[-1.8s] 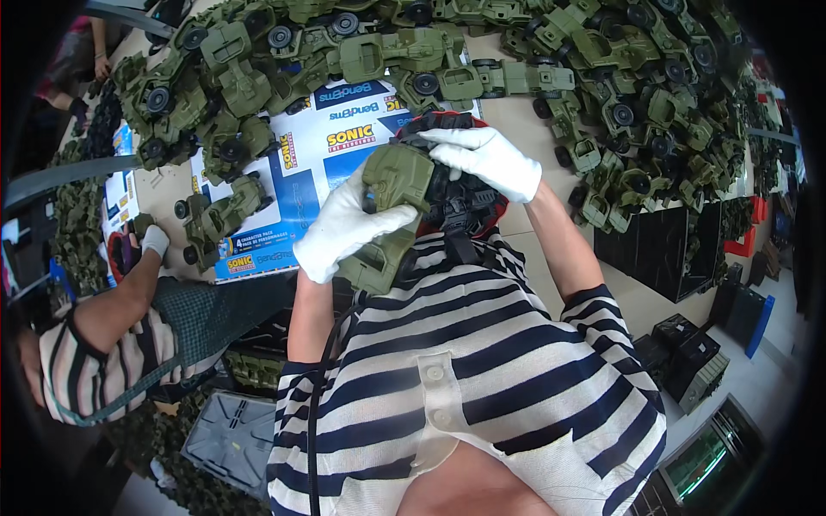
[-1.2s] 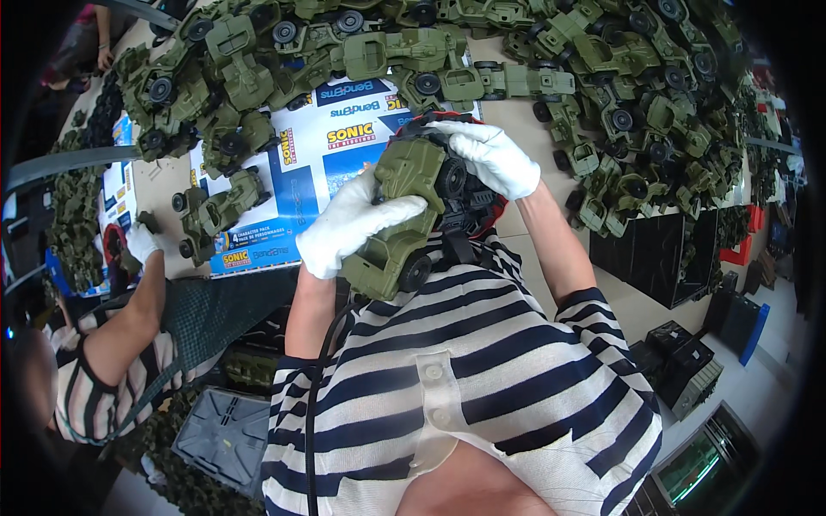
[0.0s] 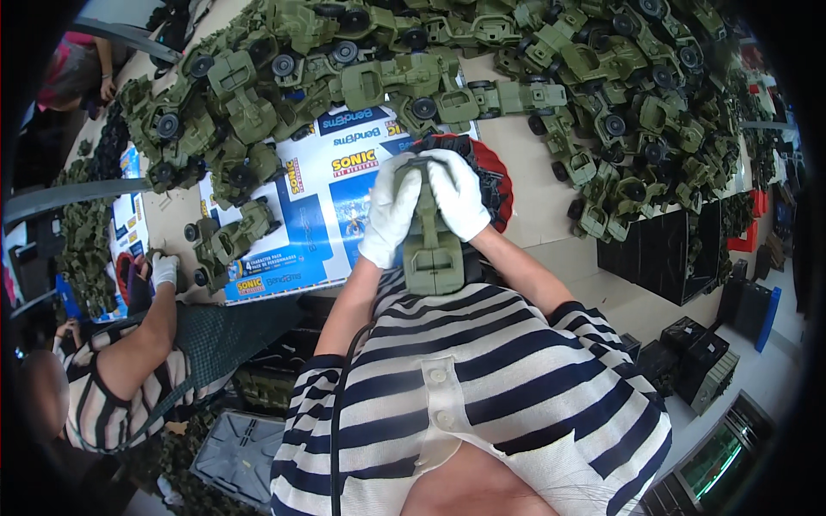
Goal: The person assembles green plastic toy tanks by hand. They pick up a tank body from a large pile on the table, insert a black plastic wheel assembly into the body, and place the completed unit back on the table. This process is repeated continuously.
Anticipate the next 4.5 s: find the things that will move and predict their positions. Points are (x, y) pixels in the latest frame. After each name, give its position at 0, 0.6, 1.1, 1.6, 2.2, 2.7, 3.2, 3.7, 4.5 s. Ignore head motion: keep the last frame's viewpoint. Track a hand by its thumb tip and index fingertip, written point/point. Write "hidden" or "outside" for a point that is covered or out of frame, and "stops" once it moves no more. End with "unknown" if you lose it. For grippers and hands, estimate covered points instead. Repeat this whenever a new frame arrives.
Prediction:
green toy jeep body: (391, 77) (375, 74) (365, 187) (391, 223) (385, 229) (381, 227) (381, 215) (376, 229) (363, 244)
bunch of gray plastic parts: hidden hidden hidden hidden (557, 155) (588, 164) (664, 168) hidden hidden
left hand: (417, 178)/(410, 155) (383, 88)/(387, 54) (384, 188)/(374, 165) (415, 227)/(401, 184) (407, 231)/(392, 190) (400, 228)/(389, 188) (392, 217)/(383, 177) (388, 219)/(379, 194) (368, 235)/(365, 210)
right hand: (436, 167)/(432, 154) (595, 74)/(587, 61) (479, 149)/(476, 149) (490, 141)/(483, 140) (544, 123)/(540, 123) (605, 142)/(599, 139) (685, 163)/(677, 158) (749, 86)/(749, 85) (478, 169)/(476, 160)

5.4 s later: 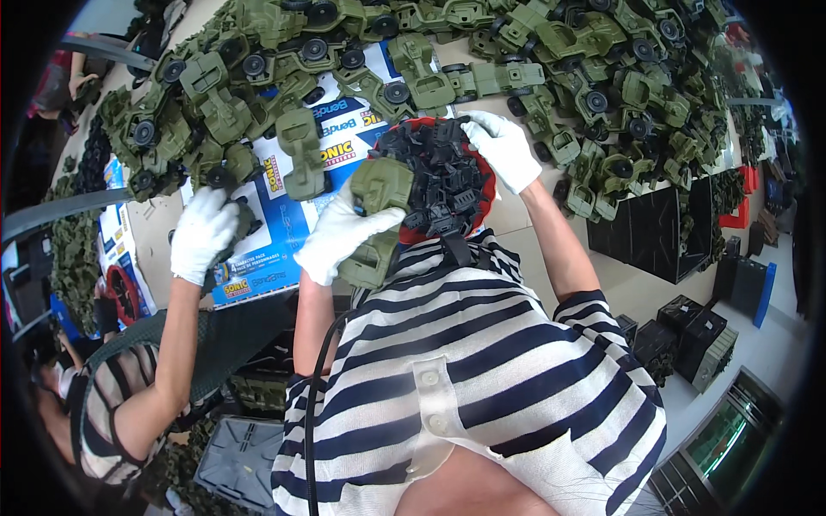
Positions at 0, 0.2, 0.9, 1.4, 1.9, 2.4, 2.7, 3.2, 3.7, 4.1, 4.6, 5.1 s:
green toy jeep body: (376, 219) (384, 219) (399, 228) (399, 226) (402, 225) (417, 212) (420, 225) (457, 178) hidden hidden hidden hidden
green toy jeep body: (301, 152) (301, 152) (301, 152) (301, 152) (301, 152) (301, 152) (301, 152) (301, 152) (301, 152) (301, 152) (330, 167) (329, 181)
green toy jeep body: hidden hidden (257, 161) (257, 161) (257, 161) (257, 161) (257, 161) (257, 161) (257, 161) (255, 158) (263, 170) (275, 184)
black plastic grille piece: hidden (437, 142) (425, 156) (430, 148) (420, 149) (407, 140) (406, 155) hidden hidden hidden hidden hidden
left hand: (398, 218)/(386, 173) (409, 220)/(403, 172) (415, 230)/(418, 188) (416, 218)/(415, 188) (417, 214)/(415, 186) (413, 179)/(384, 126) (407, 172)/(396, 146) (399, 141)/(390, 103) (306, 156)/(296, 147) (306, 185)/(271, 172) (331, 157)/(285, 148) (320, 194)/(333, 177)
right hand: (468, 129)/(465, 118) (449, 141)/(443, 125) (447, 165)/(414, 146) (452, 159)/(429, 142) (448, 162)/(424, 144) (430, 133)/(404, 127) (426, 162)/(412, 144) (462, 162)/(449, 141) (678, 93)/(671, 99) (531, 134)/(528, 124) (506, 146)/(508, 139) (479, 174)/(476, 160)

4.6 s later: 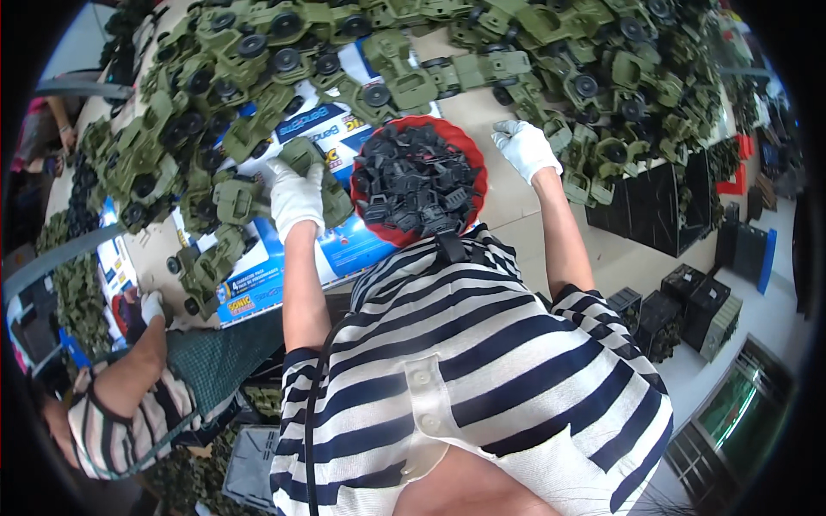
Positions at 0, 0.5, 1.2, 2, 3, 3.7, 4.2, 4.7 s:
green toy jeep body: (316, 181) (316, 195) (368, 212) (392, 229) (412, 235) (473, 152) hidden hidden
green toy jeep body: (248, 200) (259, 224) (259, 224) (259, 224) (259, 224) (259, 224) (237, 214) (314, 204)
black plastic grille piece: hidden hidden (410, 138) (416, 145) (397, 156) hidden hidden hidden
left hand: (316, 168)/(270, 164) (310, 205)/(322, 187) (388, 227)/(364, 155) (410, 219)/(398, 182) (404, 185)/(378, 141) (399, 141)/(361, 99) (265, 200)/(233, 201) (325, 208)/(289, 182)
right hand: (495, 138)/(497, 130) (468, 170)/(465, 155) (415, 128)/(404, 131) (436, 151)/(415, 136) (410, 180)/(401, 147) (478, 157)/(463, 126) (666, 8)/outside (437, 150)/(433, 137)

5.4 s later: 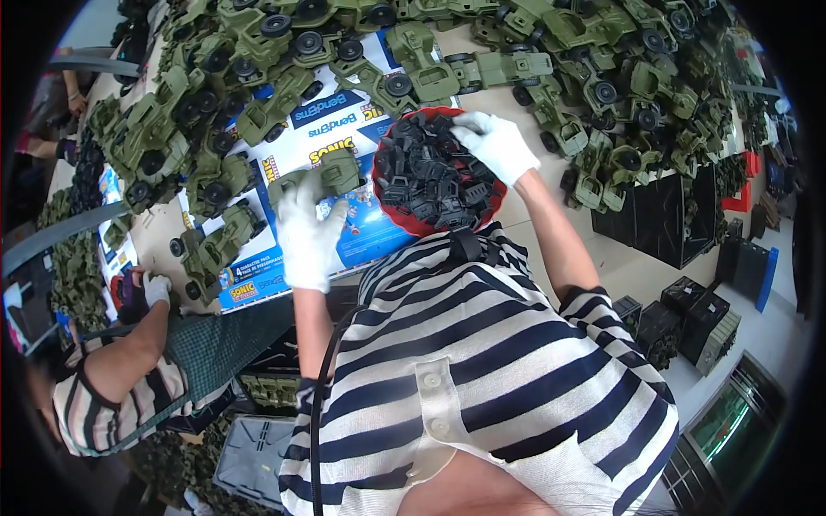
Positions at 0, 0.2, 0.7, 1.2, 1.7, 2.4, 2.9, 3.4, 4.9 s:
green toy jeep body: (316, 181) (319, 175) (362, 214) (386, 230) (384, 236) (402, 227) (400, 228) (413, 227) hidden
green toy jeep body: (228, 236) (228, 236) (228, 236) (228, 236) (228, 236) (228, 236) (228, 236) (228, 236) (310, 172)
black plastic grille piece: hidden hidden (439, 117) (418, 167) (415, 144) (420, 131) (412, 139) (395, 149) hidden
left hand: (343, 203)/(320, 180) (333, 202)/(313, 152) (375, 227)/(354, 170) (402, 253)/(402, 187) (403, 254)/(399, 186) (415, 213)/(406, 172) (415, 212)/(402, 167) (390, 200)/(380, 141) (329, 160)/(309, 139)
right hand: (456, 132)/(458, 123) (421, 127)/(434, 124) (466, 105)/(452, 112) (429, 182)/(411, 155) (443, 148)/(437, 125) (442, 137)/(417, 119) (442, 147)/(418, 131) (416, 135)/(391, 138) (703, 64)/(692, 59)

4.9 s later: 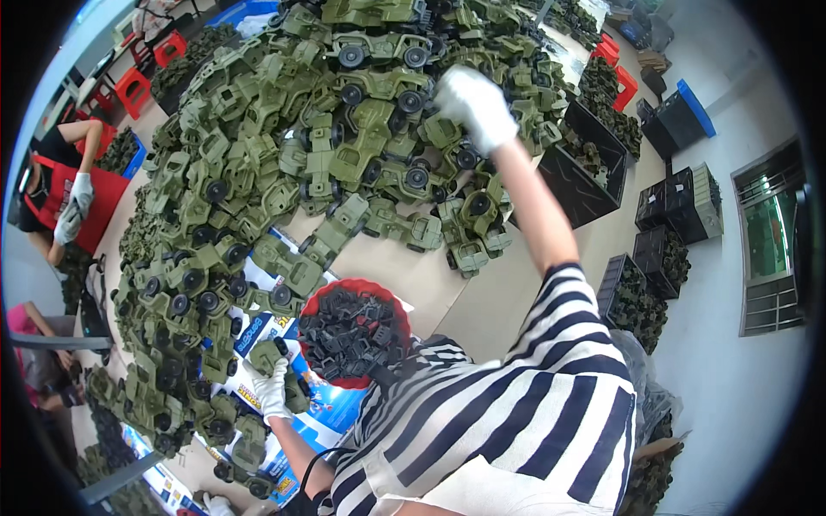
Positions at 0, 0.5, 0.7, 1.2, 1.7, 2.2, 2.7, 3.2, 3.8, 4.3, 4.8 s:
green toy jeep body: (276, 374) (293, 392) (296, 403) (302, 400) (304, 403) (308, 406) (307, 411) (313, 402) (336, 360) hidden hidden
green toy jeep body: (248, 445) (248, 445) (248, 445) (248, 445) (248, 445) (248, 445) (248, 445) (248, 445) (248, 445) (248, 445) (246, 423)
black plastic grille piece: hidden hidden hidden (342, 299) (316, 333) (311, 323) (306, 327) (301, 342) hidden hidden hidden
left hand: (284, 360)/(262, 350) (289, 382)/(272, 369) (295, 390)/(278, 377) (319, 386)/(291, 360) (335, 396)/(304, 351) (337, 380)/(320, 348) (337, 377)/(323, 348) (317, 361)/(290, 337) (300, 340)/(273, 322) (292, 324)/(284, 314) (261, 395)/(248, 403)
right hand: (471, 71)/(466, 72) (344, 264)/(355, 257) (343, 280)/(350, 270) (345, 292)/(341, 283) (336, 338)/(307, 325) (320, 318)/(306, 318) (323, 323)/(308, 322) (315, 343)/(295, 329) (344, 365)/(337, 326) outside/(526, 12) (377, 266)/(383, 246)

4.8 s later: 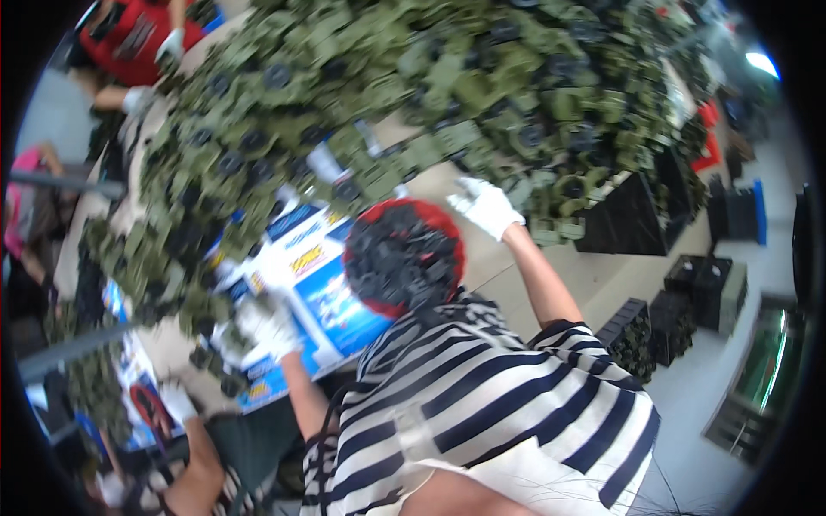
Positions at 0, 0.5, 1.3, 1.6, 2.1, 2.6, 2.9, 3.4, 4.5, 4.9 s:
green toy jeep body: (248, 322) (292, 296) (319, 318) (345, 316) (380, 321) (372, 315) (371, 318) (377, 316) (384, 330) (351, 305)
black plastic grille piece: hidden hidden (401, 233) (362, 248) (368, 239) (372, 234) (371, 237) (363, 245) (369, 270) (344, 255)
left hand: (272, 296)/(255, 301) (346, 296)/(312, 267) (338, 317)/(311, 288) (370, 324)/(344, 273) (369, 316)/(351, 271) (385, 316)/(370, 271) (385, 316)/(372, 275) (384, 310)/(348, 242) (370, 285)/(353, 261) (359, 318)/(292, 236)
right hand: (449, 200)/(457, 183) (438, 205)/(443, 189) (406, 240)/(409, 227) (379, 247)/(368, 234) (384, 231)/(364, 225) (398, 231)/(372, 227) (396, 236)/(371, 230) (381, 223)/(360, 239) (379, 283)/(368, 258) (367, 277)/(352, 225)

